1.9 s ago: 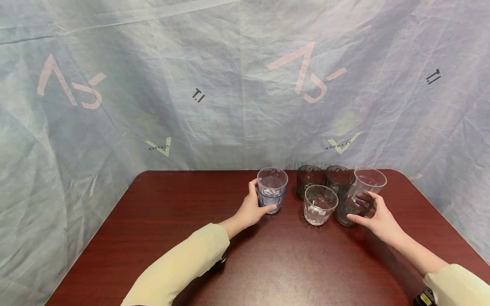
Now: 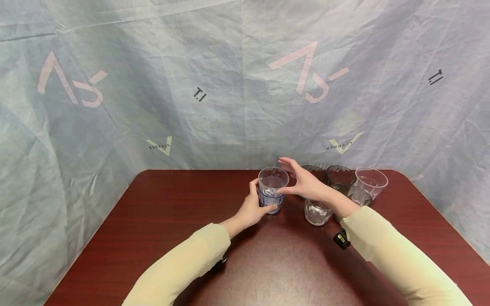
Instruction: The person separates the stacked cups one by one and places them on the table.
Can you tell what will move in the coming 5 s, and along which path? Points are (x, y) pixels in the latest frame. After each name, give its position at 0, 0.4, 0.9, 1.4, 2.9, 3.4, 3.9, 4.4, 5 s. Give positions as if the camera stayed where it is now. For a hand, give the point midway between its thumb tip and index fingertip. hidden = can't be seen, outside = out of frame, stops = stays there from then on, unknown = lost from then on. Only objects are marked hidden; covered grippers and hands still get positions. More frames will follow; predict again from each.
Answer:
clear plastic cup: (273, 184) (273, 184) (273, 184) (273, 184) (297, 166) (330, 165) (379, 172) (411, 190) (395, 206)
right hand: (279, 175) (275, 177) (275, 178) (274, 179) (302, 161) (337, 160) (385, 167) (420, 181) (401, 200)

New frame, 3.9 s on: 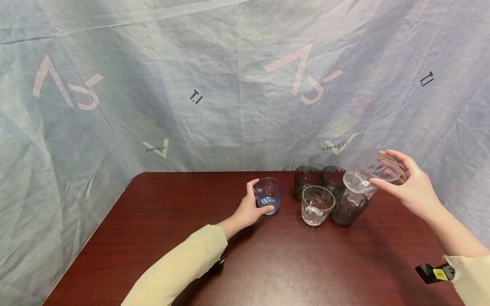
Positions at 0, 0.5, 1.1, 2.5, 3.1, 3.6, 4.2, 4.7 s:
clear plastic cup: (373, 172) (405, 189) (390, 205) (382, 207) stops
blue translucent cup: (268, 196) (268, 195) (268, 195) (268, 195) (273, 199) (296, 220) (325, 238) (327, 233)
left hand: (266, 193) (267, 193) (267, 193) (267, 193) (272, 196) (294, 217) (322, 234) (325, 230)
right hand: (379, 166) (413, 181) (395, 199) (387, 203) stops

